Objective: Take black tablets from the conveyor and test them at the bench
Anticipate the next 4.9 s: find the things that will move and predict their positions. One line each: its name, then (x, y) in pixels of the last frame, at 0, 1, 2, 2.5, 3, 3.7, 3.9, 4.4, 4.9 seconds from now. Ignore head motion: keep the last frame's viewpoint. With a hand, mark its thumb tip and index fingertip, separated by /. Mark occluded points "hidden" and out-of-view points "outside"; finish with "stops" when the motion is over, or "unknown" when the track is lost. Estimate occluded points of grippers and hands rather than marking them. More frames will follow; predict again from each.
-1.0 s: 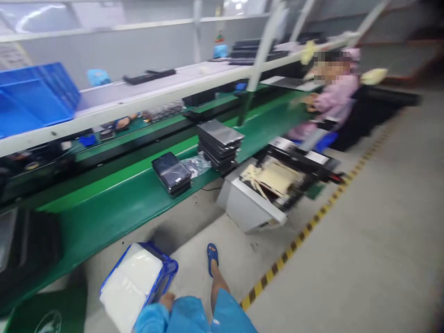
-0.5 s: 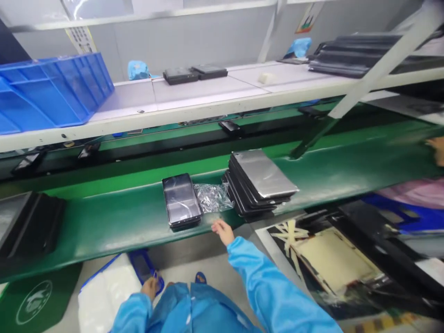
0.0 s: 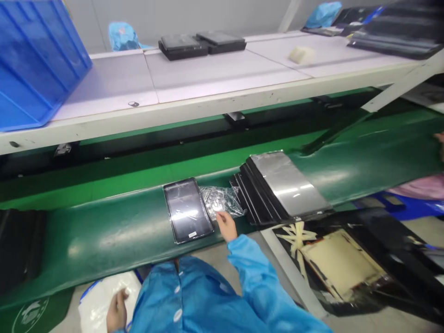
black tablet in protective film: (188, 210) (186, 207) (190, 207) (246, 224) (216, 209) (191, 203) (198, 199) (228, 191) (221, 192)
black foam separator pad: hidden hidden hidden (187, 204) (187, 204) (171, 198) (177, 195) (212, 182) (203, 180)
left hand: (119, 270)/(123, 279) (169, 219)/(169, 218) (183, 220)/(180, 214) (189, 229)/(196, 228) (172, 220)/(172, 218) (178, 222)/(177, 218) (185, 220)/(183, 213) (153, 208)/(152, 207) (161, 214)/(160, 214)
right hand: (215, 214)/(215, 214) (205, 205)/(207, 206) (202, 199)/(206, 207) (218, 201)/(213, 216) (222, 194)/(217, 203) (200, 199)/(201, 200) (208, 197)/(209, 196) (241, 195)/(236, 197) (234, 195)/(230, 194)

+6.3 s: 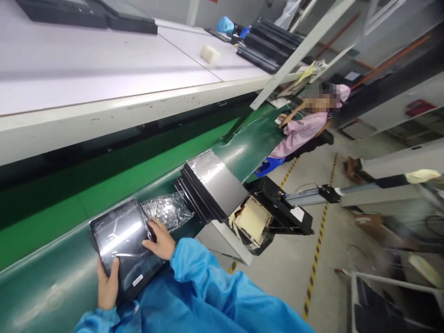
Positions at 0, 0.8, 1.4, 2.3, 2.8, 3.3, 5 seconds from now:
black tablet in protective film: (126, 245) (130, 245) (130, 245) (130, 245) (130, 245) (130, 245) (123, 254)
silver-backed tablet: (217, 181) (214, 187) (251, 160) (236, 162) (237, 161) (213, 184) (214, 189)
black foam separator pad: hidden hidden (244, 166) (233, 172) (231, 173) (200, 194) (195, 202)
left hand: (115, 257)/(101, 253) (210, 201)/(193, 192) (263, 181)/(256, 170) (228, 191)/(219, 189) (226, 192)/(207, 182) (211, 199)/(190, 198) (114, 252)/(103, 242)
right hand: (144, 242)/(146, 222) (226, 179)/(225, 179) (264, 188)/(255, 191) (266, 157)/(242, 163) (262, 163)/(244, 161) (230, 182)/(225, 169) unknown

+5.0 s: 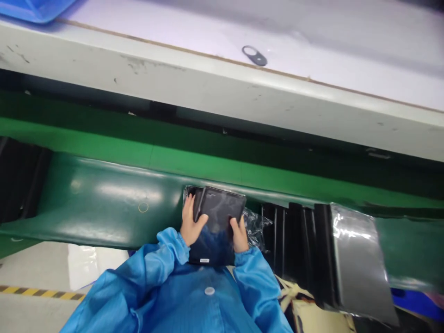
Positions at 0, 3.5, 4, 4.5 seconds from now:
black tablet in protective film: (218, 225) hidden (239, 224) (203, 216)
black foam separator pad: (197, 205) hidden (216, 203) hidden
stack of black tablets: hidden (205, 218) (195, 213) (194, 251)
left hand: (206, 213)/(195, 197) (180, 212)/(181, 203) (186, 218)/(186, 208) (198, 219)/(189, 207)

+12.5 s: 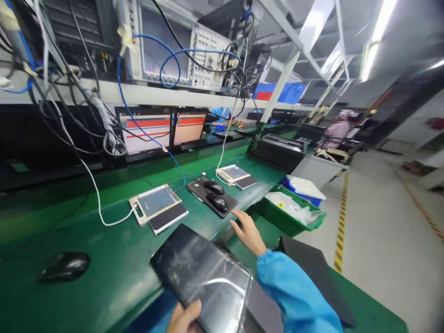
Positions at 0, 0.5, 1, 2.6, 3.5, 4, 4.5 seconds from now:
black tablet in protective film: (203, 276) (191, 253) (182, 235) (209, 237) (181, 217) (164, 211) (162, 211)
white charging cable: (99, 199) (99, 199) (99, 199) (125, 208) (121, 206) (109, 205) (109, 205)
right hand: (231, 222)/(229, 214) (214, 204)/(213, 196) (207, 230)/(202, 232) (223, 219)/(222, 222) (196, 200)/(195, 204) (177, 194)/(178, 191) (176, 193)/(176, 191)

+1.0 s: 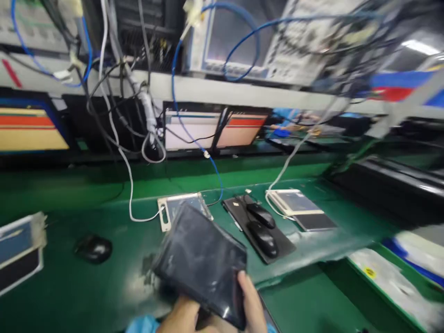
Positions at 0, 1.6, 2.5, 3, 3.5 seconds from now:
black tablet in protective film: (203, 264) (238, 281) (207, 244) (188, 223) (187, 223)
white charging cable: (132, 194) (147, 222) (146, 210) (137, 200) (137, 200)
right hand: (239, 277)/(230, 269) (267, 271)/(263, 270) (232, 229)/(228, 231) (208, 208)/(209, 203) (207, 206)/(207, 203)

